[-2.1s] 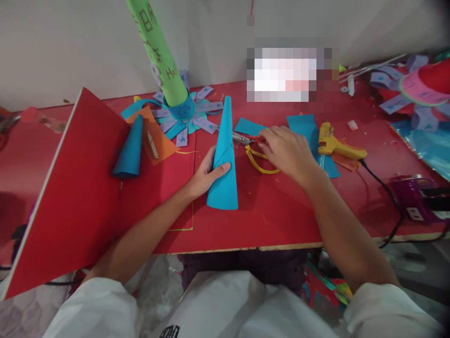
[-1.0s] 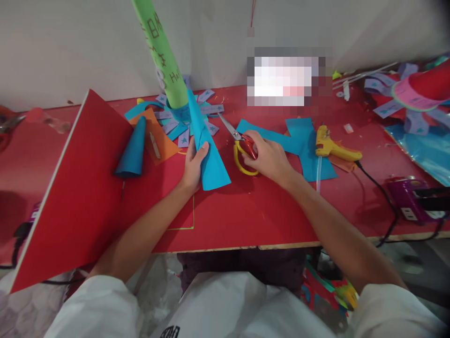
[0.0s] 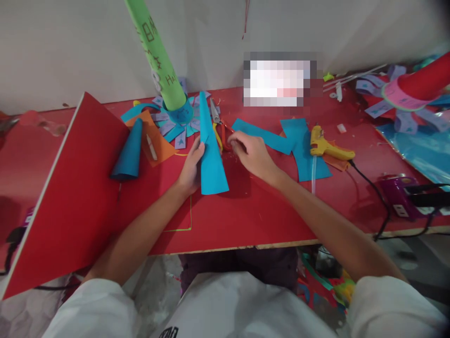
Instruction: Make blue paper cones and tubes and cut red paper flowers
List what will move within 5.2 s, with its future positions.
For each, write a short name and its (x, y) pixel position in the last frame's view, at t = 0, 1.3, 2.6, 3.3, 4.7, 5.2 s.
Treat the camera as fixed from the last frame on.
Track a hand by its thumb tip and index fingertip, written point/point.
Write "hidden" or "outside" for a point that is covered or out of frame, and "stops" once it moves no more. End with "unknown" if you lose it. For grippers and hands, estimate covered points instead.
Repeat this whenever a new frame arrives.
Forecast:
long blue paper cone: (210, 152) (209, 153) (204, 81) hidden (210, 78) (210, 78)
red and yellow scissors: (219, 129) (218, 122) (250, 138) (249, 142) stops
left hand: (205, 141)/(209, 137) (207, 142)/(220, 142) (218, 86)/(207, 80) unknown
right hand: (235, 141)/(226, 146) (219, 137)/(214, 131) (255, 153)/(249, 147) stops

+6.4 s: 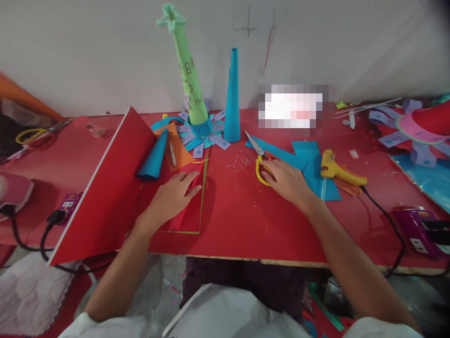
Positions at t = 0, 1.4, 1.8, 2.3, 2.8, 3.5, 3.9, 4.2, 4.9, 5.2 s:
long blue paper cone: (233, 100) (233, 100) (233, 100) (233, 100) (233, 100) (248, 129) (245, 128) (245, 129) (231, 99) (197, 112)
red paper sheet: (169, 194) (187, 205) (195, 200) (226, 188) (271, 176) (258, 189) stops
left hand: (197, 186)/(198, 173) (197, 184)/(197, 166) (190, 196)/(190, 177) (188, 184)/(188, 169) (192, 177)/(195, 167) (238, 136)/(239, 118) (228, 131)/(228, 113) (235, 141)/(232, 119) (206, 108)/(214, 99) (168, 117)/(171, 106)
right hand: (265, 172)/(259, 164) (206, 176)/(203, 162) (216, 174)/(207, 158) (248, 164)/(240, 153) (297, 159)/(284, 152) (278, 167)/(266, 161) stops

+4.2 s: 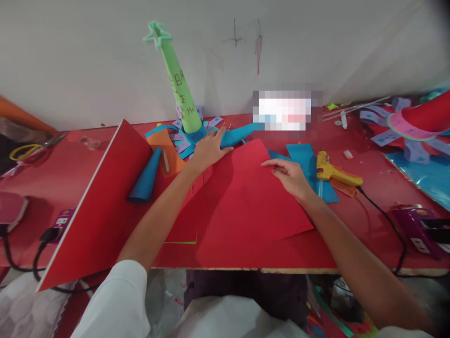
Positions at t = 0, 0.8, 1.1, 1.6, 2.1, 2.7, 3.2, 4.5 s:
long blue paper cone: (238, 135) (222, 107) (188, 122) (135, 158) (169, 162) stops
red paper sheet: (252, 195) (251, 194) (251, 194) (253, 195) (251, 194) (243, 166) (254, 184) (239, 177)
left hand: (229, 148)/(225, 126) (198, 117)/(205, 108) (159, 129)/(162, 118) (114, 169)/(113, 158) (174, 179)/(175, 158) (210, 164)/(204, 142) (225, 194)/(236, 195) (211, 170)/(206, 164)
right hand: (272, 171)/(260, 167) (273, 172)/(262, 167) (273, 172)/(261, 167) (270, 171)/(261, 168) (271, 171)/(261, 168) (277, 159)/(270, 147) (270, 162)/(268, 151) (278, 158)/(267, 141)

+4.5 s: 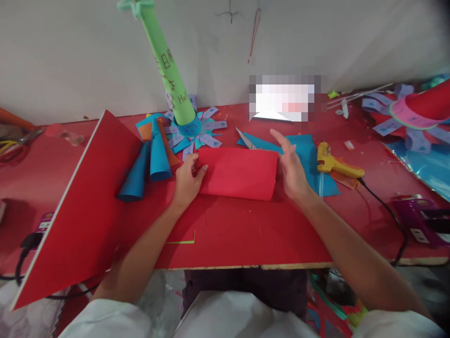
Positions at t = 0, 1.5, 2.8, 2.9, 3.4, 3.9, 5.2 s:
red paper sheet: (238, 173) (244, 181) (244, 181) (244, 181) (243, 181) stops
right hand: (280, 151)/(268, 132) (262, 159)/(260, 154) (264, 158)/(261, 153) (264, 158)/(261, 153) (267, 155)/(262, 153) (266, 155)/(263, 154) (264, 158)/(267, 162)

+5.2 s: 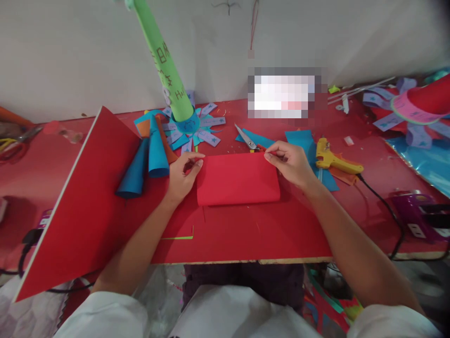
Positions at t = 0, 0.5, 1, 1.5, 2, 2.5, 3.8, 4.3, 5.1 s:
red paper sheet: (238, 179) (239, 180) (241, 179) (240, 178) (238, 184) (236, 195) (229, 162) (233, 162) (228, 159)
left hand: (203, 160)/(203, 158) (204, 160)/(204, 159) (205, 160)/(202, 159) (206, 161)/(202, 161) (205, 163)/(205, 157) (215, 174)/(215, 173) (207, 160)/(203, 168) (211, 165)/(206, 174) (205, 160)/(198, 170)
right hand: (262, 154)/(265, 158) (262, 154)/(266, 158) (265, 152)/(267, 155) (262, 154)/(262, 155) (259, 158)/(257, 159) (252, 166)/(249, 168) (268, 156)/(244, 144) (238, 170)/(247, 150) (245, 168)/(242, 153)

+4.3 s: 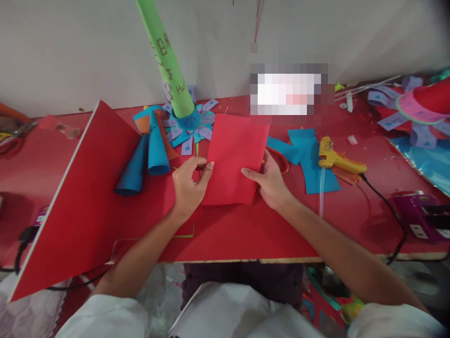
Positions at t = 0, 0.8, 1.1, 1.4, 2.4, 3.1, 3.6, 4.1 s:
red paper sheet: (236, 160) (230, 157) (235, 161) (233, 163) (234, 146) (239, 153) stops
left hand: (213, 162)/(207, 172) (206, 157)/(199, 168) (212, 160)/(204, 170) (212, 161)/(204, 170) (216, 142)/(207, 151) (221, 146)/(213, 154) stops
right hand: (240, 168)/(249, 148) (247, 166)/(244, 151) (253, 159)/(251, 167) (258, 157)/(249, 162) (266, 118)/(265, 132) (262, 127)/(264, 140) (273, 123)/(276, 143) unknown

